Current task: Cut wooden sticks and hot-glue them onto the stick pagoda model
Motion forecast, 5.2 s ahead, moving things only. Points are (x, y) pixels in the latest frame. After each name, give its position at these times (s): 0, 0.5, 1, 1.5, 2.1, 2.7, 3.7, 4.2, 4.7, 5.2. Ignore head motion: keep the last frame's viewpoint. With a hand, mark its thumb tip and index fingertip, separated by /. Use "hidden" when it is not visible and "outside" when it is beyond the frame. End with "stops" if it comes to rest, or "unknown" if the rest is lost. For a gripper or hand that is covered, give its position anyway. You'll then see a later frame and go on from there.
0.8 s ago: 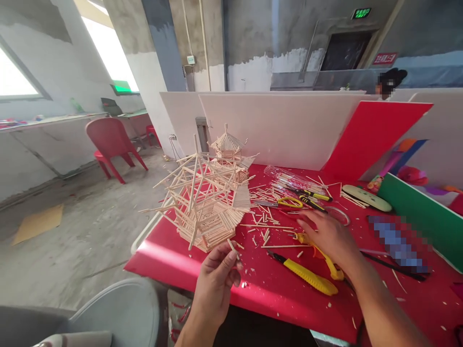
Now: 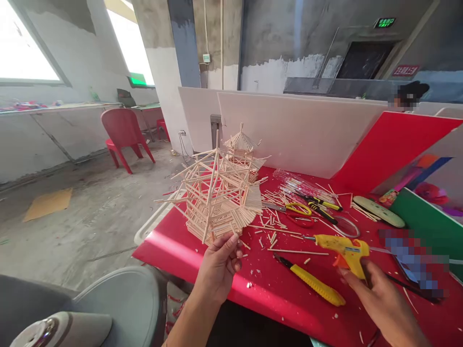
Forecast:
yellow hot glue gun: (347, 251) (272, 211) (259, 210) (257, 209) (254, 209) (255, 210) (264, 219) (263, 220) (273, 217) (277, 218)
short wooden stick: (236, 234) (231, 220) stops
left hand: (240, 237)/(236, 236) (237, 227)/(234, 230) (236, 226)/(232, 231) (235, 227)/(232, 231) (234, 225)/(230, 230) (234, 224)/(230, 228) (233, 227)/(229, 227) (235, 226)/(230, 227) (237, 225)/(232, 228) (235, 222)/(232, 230)
right hand: (345, 266)/(343, 260) (265, 223)/(284, 214) (264, 219)/(274, 209) (266, 218)/(271, 211) (265, 219)/(267, 214) (266, 220)/(268, 215) (274, 228)/(277, 223) (274, 229)/(275, 225) (270, 227)/(285, 218) (272, 229)/(287, 220)

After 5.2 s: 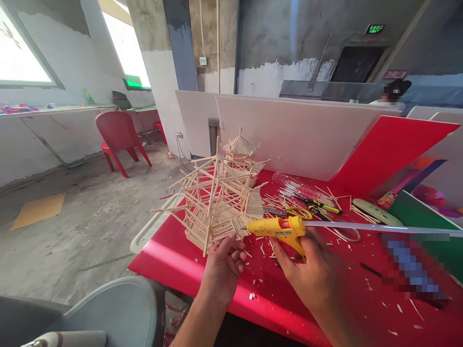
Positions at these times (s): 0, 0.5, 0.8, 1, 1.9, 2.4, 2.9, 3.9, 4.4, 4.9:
yellow hot glue gun: (283, 229) (286, 230) (288, 231) (290, 233) (301, 248) (332, 249) (352, 276) stops
left hand: (237, 232)/(234, 239) (233, 223)/(240, 234) (238, 249)/(239, 267) (245, 253)/(236, 244) (269, 260)/(261, 264) (269, 271)/(257, 294) (260, 290)/(258, 305) (258, 280)/(258, 284) (257, 277)/(259, 278) (256, 274)/(258, 272)
right hand: (276, 239)/(292, 229) (278, 240)/(295, 231) (281, 244)/(296, 238) (282, 247)/(297, 241) (290, 265)/(304, 255) (321, 269)/(334, 270) (354, 277)/(355, 271) (282, 278)/(288, 263) (276, 290)/(267, 293) (289, 244)/(282, 242)

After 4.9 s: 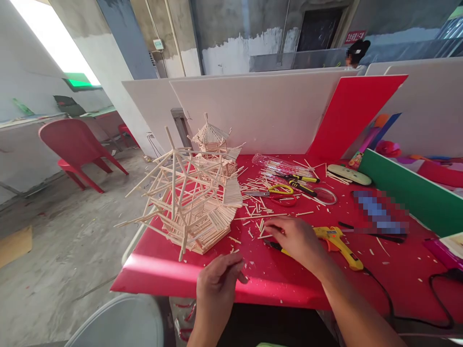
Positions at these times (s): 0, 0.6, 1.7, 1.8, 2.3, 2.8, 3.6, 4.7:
short wooden stick: hidden (248, 210) (220, 249) (216, 246) (210, 229) (211, 227) stops
left hand: (240, 264)/(243, 261) (238, 264)/(244, 261) (223, 252)/(226, 255) (218, 247)/(220, 253) (212, 228)/(211, 244) (211, 225)/(207, 239) (210, 228)/(208, 231) (209, 228)/(207, 235)
right hand: (270, 226)/(264, 225) (253, 210)/(254, 209) (237, 255)/(229, 255) (231, 252)/(222, 252) (221, 238)/(214, 236) (221, 237)/(213, 223) (213, 224)/(208, 223) (218, 233)/(210, 226)

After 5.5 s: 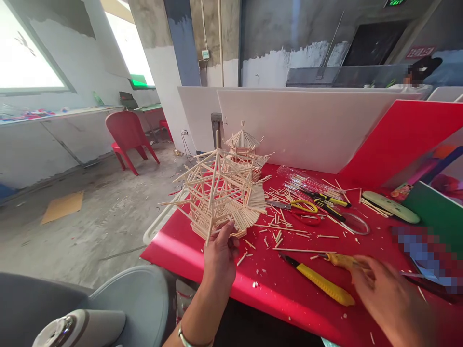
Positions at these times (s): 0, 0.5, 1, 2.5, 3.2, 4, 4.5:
yellow hot glue gun: (349, 264) (357, 264) (373, 251) (369, 224) (365, 228) (366, 231) (356, 234)
short wooden stick: hidden hidden hidden hidden hidden (283, 214) (271, 246)
left hand: (235, 221)/(229, 224) (238, 221)/(229, 224) (238, 220)/(230, 224) (274, 213)/(276, 216) (274, 214)/(273, 215) (286, 219)/(289, 221) (282, 256)/(272, 260)
right hand: (354, 268)/(352, 261) (357, 276)/(362, 277) (359, 269)/(361, 265) (347, 238)/(339, 239) (343, 240)/(339, 244) (343, 240)/(339, 243) (339, 243)/(334, 242)

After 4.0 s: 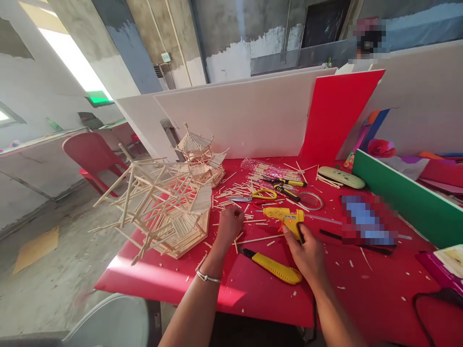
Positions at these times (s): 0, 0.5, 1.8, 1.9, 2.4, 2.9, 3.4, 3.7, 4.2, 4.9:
yellow hot glue gun: (289, 218) (286, 218) (289, 211) (287, 212) (308, 207) (306, 207) (298, 210) (296, 210) (283, 218) (254, 225)
short wooden stick: (239, 212) (210, 252) (231, 274) (231, 256) hidden hidden hidden hidden hidden hidden
short wooden stick: hidden hidden hidden hidden hidden hidden hidden hidden (190, 268) (174, 238)
left hand: (242, 216)/(245, 218) (215, 262)/(213, 266) (224, 279)/(222, 290) (226, 267)/(226, 277) (248, 225)/(249, 226) (284, 236)/(285, 240) (237, 230)/(237, 231) (238, 231)/(240, 228) (199, 266)/(201, 267) (174, 238)/(175, 246)
right hand: (285, 228)/(289, 230) (282, 232)/(285, 229) (285, 221)/(289, 223) (287, 216)/(292, 224) (310, 209)/(305, 217) (307, 211)/(304, 219) (300, 214)/(298, 219) (296, 215)/(295, 219) (287, 236)/(284, 235) (253, 242)/(258, 243)

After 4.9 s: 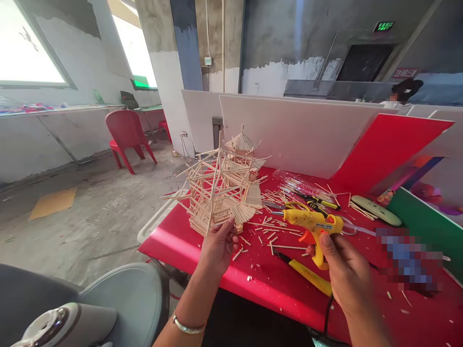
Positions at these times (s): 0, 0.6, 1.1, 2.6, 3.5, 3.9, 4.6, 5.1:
yellow hot glue gun: (316, 224) (301, 226) (298, 226) (290, 227) (288, 227) (283, 219) (257, 209) (254, 211)
left hand: (237, 217)/(232, 225) (238, 215)/(232, 228) (237, 214)/(232, 227) (239, 218)/(234, 223) (238, 218)/(234, 226) (238, 219)/(232, 226) (235, 224)/(232, 228) (232, 226)/(230, 231)
right hand: (321, 237)/(314, 241) (308, 237)/(301, 238) (304, 238)/(298, 240) (296, 235)/(291, 237) (294, 236)/(288, 238) (286, 231)/(282, 227) (260, 216)/(264, 210) (261, 219)/(262, 213)

